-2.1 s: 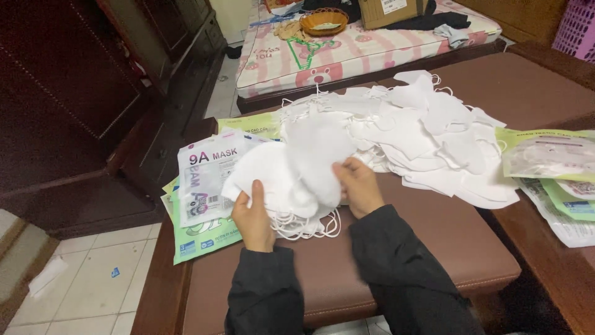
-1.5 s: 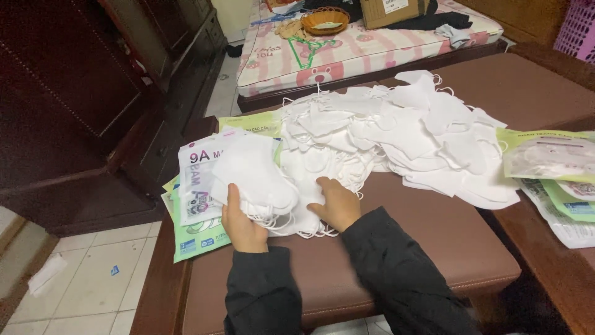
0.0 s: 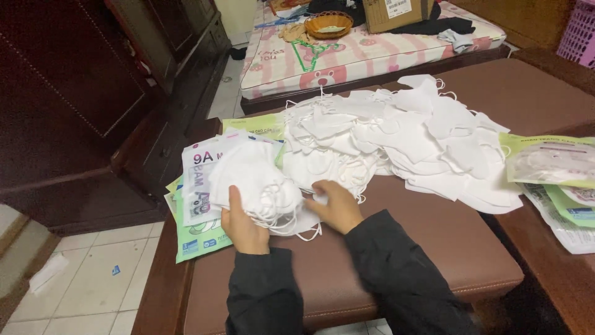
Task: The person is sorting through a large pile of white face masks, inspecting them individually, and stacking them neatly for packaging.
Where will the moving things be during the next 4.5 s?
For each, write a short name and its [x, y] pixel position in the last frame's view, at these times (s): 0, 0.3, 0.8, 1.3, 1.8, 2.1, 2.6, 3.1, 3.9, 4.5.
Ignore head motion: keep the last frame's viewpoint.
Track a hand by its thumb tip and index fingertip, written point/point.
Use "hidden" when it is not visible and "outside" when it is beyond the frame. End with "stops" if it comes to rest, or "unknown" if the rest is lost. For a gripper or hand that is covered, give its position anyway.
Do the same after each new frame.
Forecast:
stack of white face masks: [256, 184] [257, 186] [257, 185] [297, 182] [289, 168] [260, 175] [283, 183] [278, 185] [262, 179] [268, 186]
white face mask: [300, 221] [299, 219] [341, 146] [300, 173] [292, 163] [263, 170] [285, 180] [279, 181] hidden hidden
white face mask: hidden hidden hidden hidden [328, 186] [328, 186] [331, 180] [367, 149] [267, 175] [265, 183]
white face mask: hidden hidden hidden hidden hidden hidden hidden hidden [324, 179] [331, 162]
left hand: [232, 185]/[236, 186] [231, 184]/[235, 186] [238, 185]/[237, 185] [291, 177]/[281, 176] [293, 174]/[261, 170] [254, 182]/[246, 178] [277, 196]/[274, 183] [282, 190]/[278, 174] [252, 182]/[239, 184] [256, 183]/[250, 184]
right hand: [309, 202]/[315, 188] [309, 216]/[313, 205] [367, 153]/[369, 160] [315, 190]/[316, 182] [357, 159]/[355, 156] [343, 167]/[349, 160] [323, 187]/[338, 159] [359, 160]/[358, 157] [338, 169]/[349, 156] [359, 145]/[362, 142]

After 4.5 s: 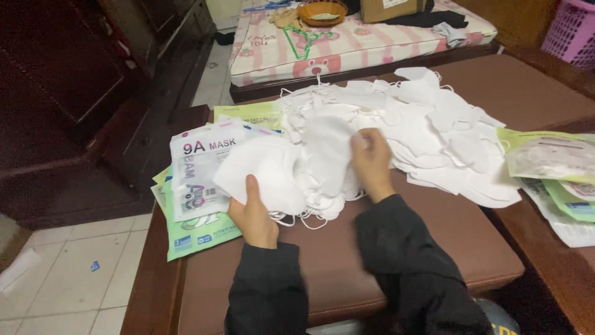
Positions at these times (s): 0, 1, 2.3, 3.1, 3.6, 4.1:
stack of white face masks: [261, 177] [274, 179] [275, 172] [279, 174] [287, 182] [271, 176]
white face mask: [327, 154] [274, 174] hidden hidden hidden hidden
white face mask: hidden [316, 170] [276, 167] [280, 169] hidden hidden
white face mask: hidden hidden [321, 169] [332, 137] [292, 169] [270, 169]
left hand: [249, 173]/[242, 174] [262, 174]/[212, 176] [262, 174]/[254, 169] [270, 176]/[235, 162] [273, 172]/[270, 171] [253, 175]/[248, 175]
right hand: [356, 137]/[359, 134] [318, 173]/[328, 150] [324, 171]/[334, 143] [355, 142]/[354, 139] [317, 164]/[319, 166] [322, 175]/[334, 154]

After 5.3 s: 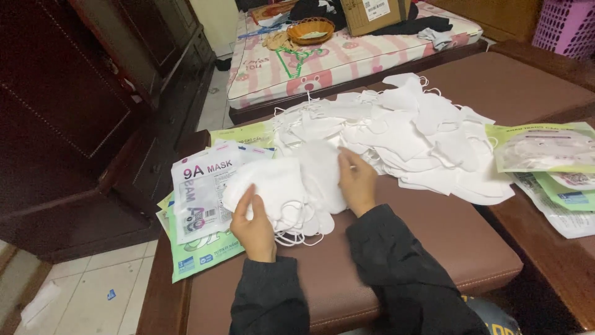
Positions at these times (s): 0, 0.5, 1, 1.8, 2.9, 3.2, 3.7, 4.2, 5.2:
stack of white face masks: [266, 193] [272, 196] [287, 205] [293, 203] [265, 200] [266, 200] [263, 200] [282, 205] [256, 198]
white face mask: [321, 175] [335, 166] [296, 196] [297, 194] [267, 193] [268, 193] [264, 194] hidden hidden
white face mask: hidden hidden hidden hidden [307, 190] [307, 189] [317, 168] [313, 188] [254, 192]
left hand: [259, 197]/[247, 186] [261, 194]/[258, 187] [261, 194]/[269, 191] [273, 192]/[274, 190] [249, 202]/[243, 191] [251, 201]/[250, 189] [244, 198]/[242, 189] [247, 188]/[265, 184] [239, 202]/[211, 196]
right hand: [344, 154]/[342, 149] [349, 149]/[342, 146] [316, 173]/[313, 166] [323, 171]/[319, 169] [311, 192]/[319, 174] [315, 196]/[320, 184] [332, 164]/[333, 162] [334, 172]/[330, 172] [306, 203]/[311, 186]

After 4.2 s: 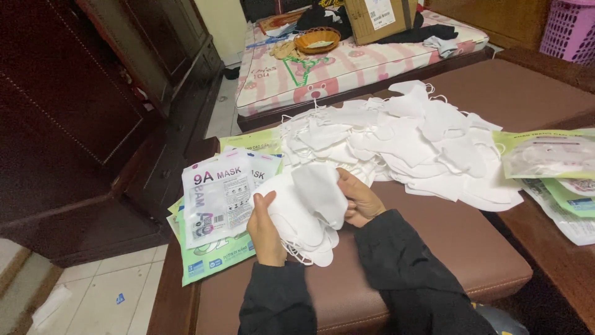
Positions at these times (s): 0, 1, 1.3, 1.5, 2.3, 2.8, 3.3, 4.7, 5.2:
stack of white face masks: [288, 210] [263, 203] [256, 203] [255, 203] [284, 204] [298, 208] [250, 209] [289, 211] [296, 209]
white face mask: [319, 194] [261, 197] [254, 197] [253, 197] hidden hidden hidden hidden hidden
white face mask: hidden [305, 195] [304, 183] [314, 170] [343, 163] [301, 198] [253, 205] hidden hidden
white face mask: hidden hidden [303, 226] [303, 226] [303, 226] [303, 226] [303, 226] [295, 205] [298, 202]
left hand: [254, 193]/[272, 190] [247, 207]/[219, 201] [242, 209]/[236, 199] [242, 209]/[235, 199] [261, 200]/[263, 198] [266, 198]/[273, 192] [230, 211]/[237, 202] [275, 203]/[227, 191] [259, 196]/[276, 194]
right hand: [340, 178]/[336, 178] [312, 209]/[317, 191] [329, 180]/[332, 175] [343, 164]/[343, 162] [355, 157]/[355, 162] [324, 179]/[320, 177] [313, 192]/[316, 181] [315, 180]/[316, 179] [318, 178]/[321, 178]

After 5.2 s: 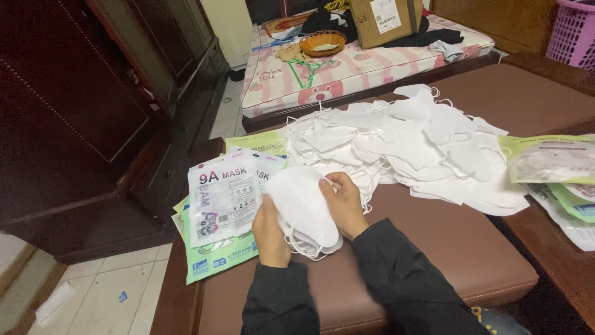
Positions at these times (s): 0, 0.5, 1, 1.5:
stack of white face masks: [299, 210] [254, 198] [261, 200] [273, 199]
white face mask: [303, 203] [255, 193] [262, 196] [273, 195]
white face mask: hidden [311, 212] [313, 211] [330, 185]
left hand: [263, 196]/[280, 195] [237, 206]/[243, 200] [240, 205]/[247, 197] [259, 201]/[258, 201]
right hand: [322, 179]/[325, 180] [319, 194]/[327, 179] [325, 200]/[328, 190] [354, 163]/[356, 162]

